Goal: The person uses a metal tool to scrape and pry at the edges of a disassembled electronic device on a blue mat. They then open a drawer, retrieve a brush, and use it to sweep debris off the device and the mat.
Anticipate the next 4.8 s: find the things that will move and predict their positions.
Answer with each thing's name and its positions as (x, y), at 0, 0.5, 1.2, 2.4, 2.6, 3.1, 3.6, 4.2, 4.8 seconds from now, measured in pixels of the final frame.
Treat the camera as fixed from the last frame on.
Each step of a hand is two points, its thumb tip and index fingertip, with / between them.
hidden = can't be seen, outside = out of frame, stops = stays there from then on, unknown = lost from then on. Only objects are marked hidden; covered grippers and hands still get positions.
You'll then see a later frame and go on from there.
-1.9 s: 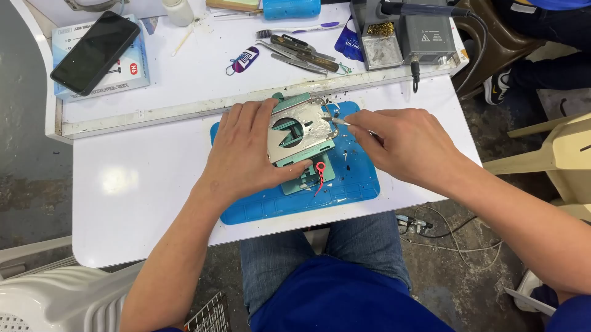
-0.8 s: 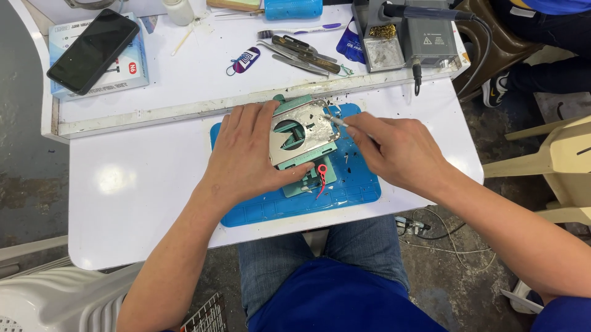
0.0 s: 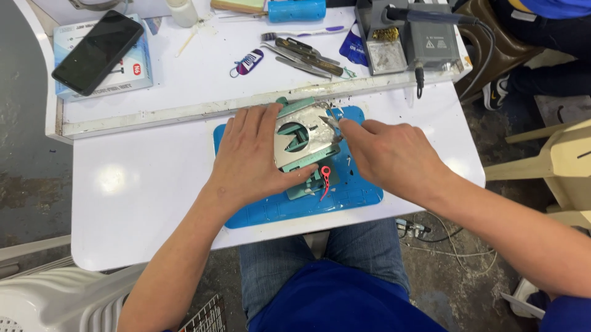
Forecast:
metal precision knife: (343, 131) (344, 131) (346, 132) (337, 131) (334, 132) (332, 131) (331, 133) (356, 132) (395, 139)
left hand: (315, 173)/(280, 109) (314, 174)/(278, 107) (315, 174)/(278, 109) (313, 171)/(277, 109) (314, 173)/(277, 111) (314, 173)/(276, 112) (314, 174)/(276, 112) (311, 179)/(273, 108) (305, 175)/(303, 84)
right hand: (356, 134)/(350, 139) (354, 131)/(346, 134) (358, 134)/(353, 143) (358, 149)/(349, 136) (356, 155)/(346, 135) (352, 153)/(345, 136) (347, 151)/(343, 136) (359, 135)/(356, 131) (395, 140)/(390, 134)

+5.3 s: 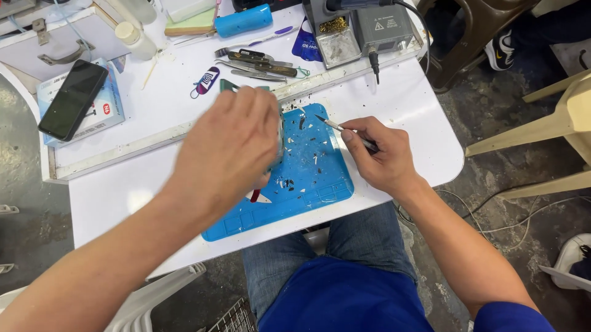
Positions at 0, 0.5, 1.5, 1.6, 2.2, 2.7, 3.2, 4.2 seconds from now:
phone chassis in green clamp fixture: (275, 143) (259, 140) (253, 153) (254, 153) (245, 154) (243, 155) (246, 158) (252, 154)
metal precision knife: (349, 134) (348, 128) (306, 138) (303, 132) (262, 89) (294, 83) (334, 112) (297, 134)
left hand: (259, 170)/(255, 106) (259, 168)/(226, 101) (260, 185)/(224, 113) (261, 185)/(224, 113) (241, 178)/(211, 104) (241, 181)/(208, 104) (225, 152)/(215, 111) (260, 187)/(222, 112)
right hand: (346, 134)/(343, 129) (349, 130)/(345, 123) (301, 141)/(304, 137) (297, 137)/(299, 128) (260, 88)/(263, 89) (294, 83)/(298, 87) (332, 112)/(336, 105) (297, 137)/(291, 129)

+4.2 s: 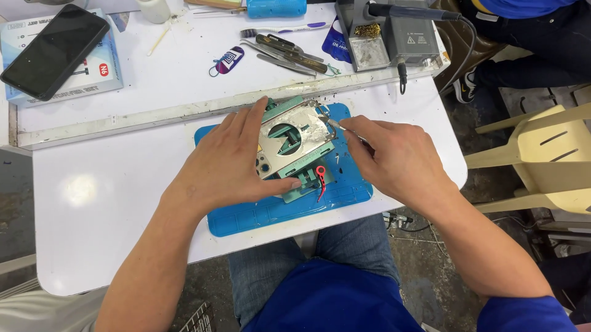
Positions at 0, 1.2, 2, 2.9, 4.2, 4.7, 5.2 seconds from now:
metal precision knife: (349, 133) (336, 127) (329, 128) (338, 126) (335, 124) (346, 119) (348, 125)
left hand: (299, 184)/(265, 99) (292, 186)/(266, 112) stops
right hand: (350, 136)/(341, 127) (346, 139)/(339, 130) (359, 147)/(336, 125) (361, 137)/(347, 126) (364, 136)/(340, 120) (374, 116)/(339, 113) (348, 132)/(340, 118)

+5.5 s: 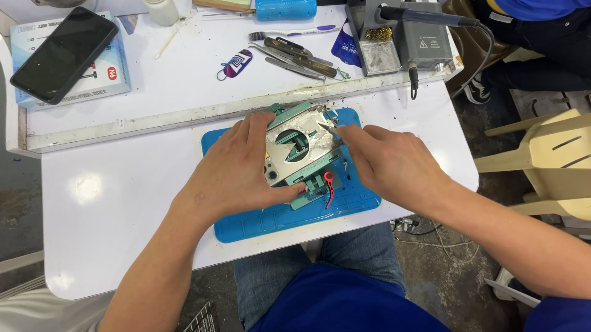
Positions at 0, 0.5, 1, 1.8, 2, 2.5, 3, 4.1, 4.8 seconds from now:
metal precision knife: (340, 134) (336, 130) (348, 131) (351, 120) (355, 126) (341, 131) (335, 129) (352, 124) (342, 130)
right hand: (355, 148)/(342, 134) (362, 146)/(339, 128) (374, 140)/(341, 125) (378, 115)/(344, 118) (362, 137)/(353, 123) (366, 151)/(344, 131) (365, 145)/(340, 127) (364, 116)/(340, 122) (362, 146)/(344, 129)

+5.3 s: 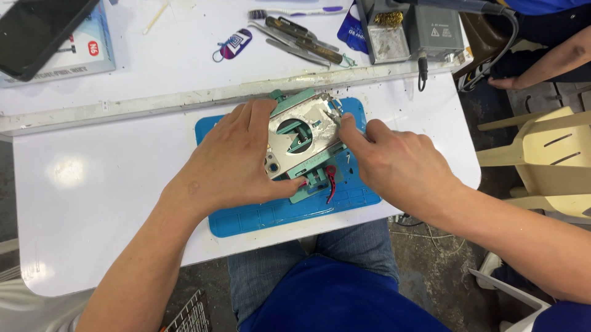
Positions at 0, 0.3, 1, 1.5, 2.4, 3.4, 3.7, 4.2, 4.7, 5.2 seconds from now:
metal precision knife: (344, 125) (345, 127) (351, 119) (351, 122) (356, 118) (349, 125) stops
left hand: (302, 186)/(277, 111) (303, 186)/(276, 107) (300, 187)/(273, 109) (301, 186)/(275, 105) (300, 187)/(273, 111) (303, 187)/(265, 114) (303, 187)/(268, 119) (302, 188)/(268, 122) (304, 188)/(265, 117) (304, 188)/(268, 122)
right hand: (378, 148)/(349, 120) (372, 148)/(346, 120) (377, 124)/(348, 111) (371, 139)/(356, 118) (370, 119)/(348, 111) (356, 132)/(364, 139) (358, 132)/(359, 138) (358, 135)/(362, 140) (361, 134)/(359, 131) (359, 132)/(360, 132)

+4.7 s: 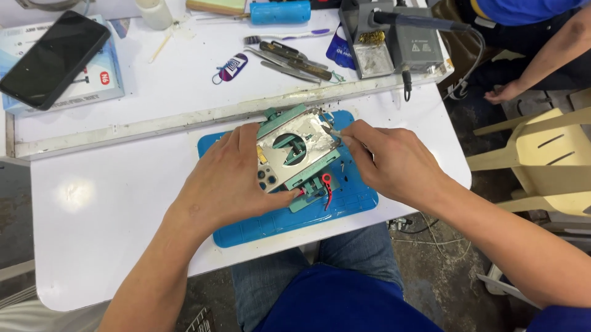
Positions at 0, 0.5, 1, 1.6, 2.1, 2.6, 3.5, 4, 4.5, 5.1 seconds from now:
metal precision knife: (341, 135) (337, 134) (335, 132) (339, 133) (336, 134) (336, 132) (340, 132) (353, 99) (348, 96) (332, 94)
right hand: (350, 143)/(349, 141) (348, 142)/(350, 141) (357, 137)/(352, 141) (353, 144)/(361, 153) (356, 145)/(348, 142) (354, 148)/(356, 153) (352, 137)/(344, 128) (331, 118)/(336, 105) (330, 108)/(320, 105) (314, 103)/(315, 117)

